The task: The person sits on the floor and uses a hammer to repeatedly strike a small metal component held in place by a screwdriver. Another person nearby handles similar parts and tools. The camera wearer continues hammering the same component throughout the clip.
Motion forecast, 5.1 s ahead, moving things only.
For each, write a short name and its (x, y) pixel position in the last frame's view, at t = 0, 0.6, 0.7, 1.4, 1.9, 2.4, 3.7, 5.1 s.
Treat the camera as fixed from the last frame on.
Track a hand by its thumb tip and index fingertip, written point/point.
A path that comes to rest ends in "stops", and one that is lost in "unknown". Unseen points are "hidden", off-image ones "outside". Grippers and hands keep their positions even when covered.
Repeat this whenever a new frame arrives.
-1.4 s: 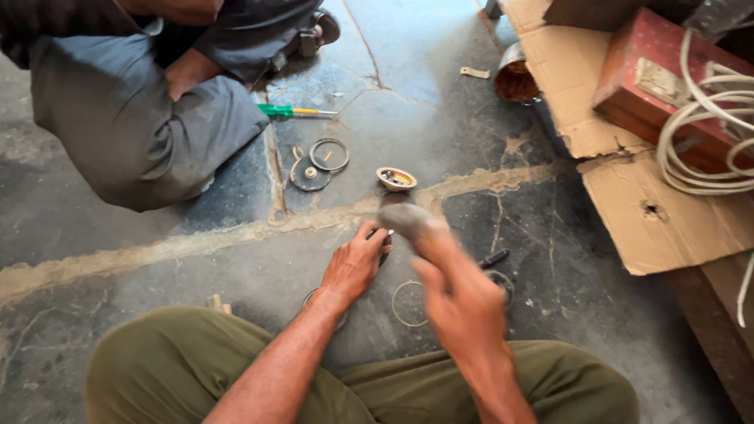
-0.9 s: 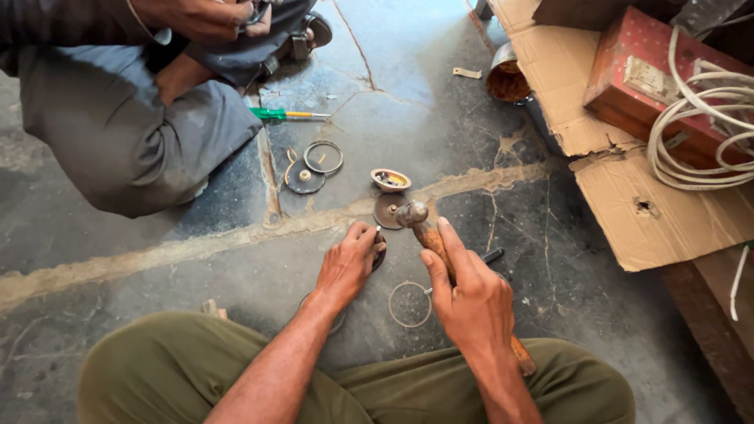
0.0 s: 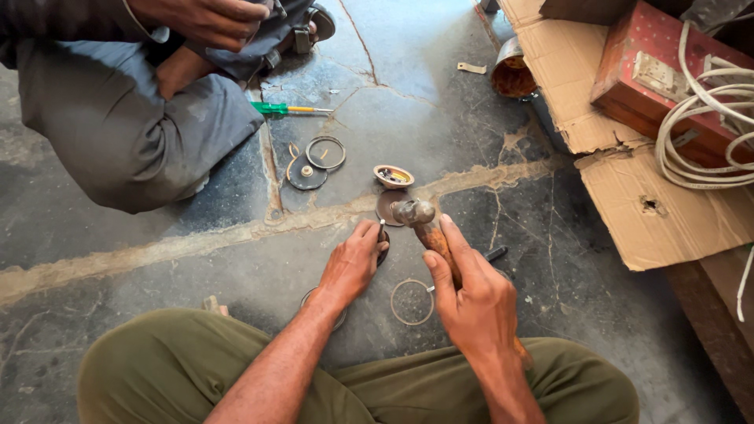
wooden-handled hammer: (443, 251) (432, 265) (434, 261) (437, 257) (432, 255) (428, 259) (439, 253) (426, 255)
right hand: (430, 255)/(446, 216) (414, 259)/(429, 225) (418, 256)/(431, 223) (425, 252)/(438, 216) (418, 248)/(433, 211) (416, 249)/(431, 214) (424, 251)/(437, 217) (411, 254)/(425, 218)

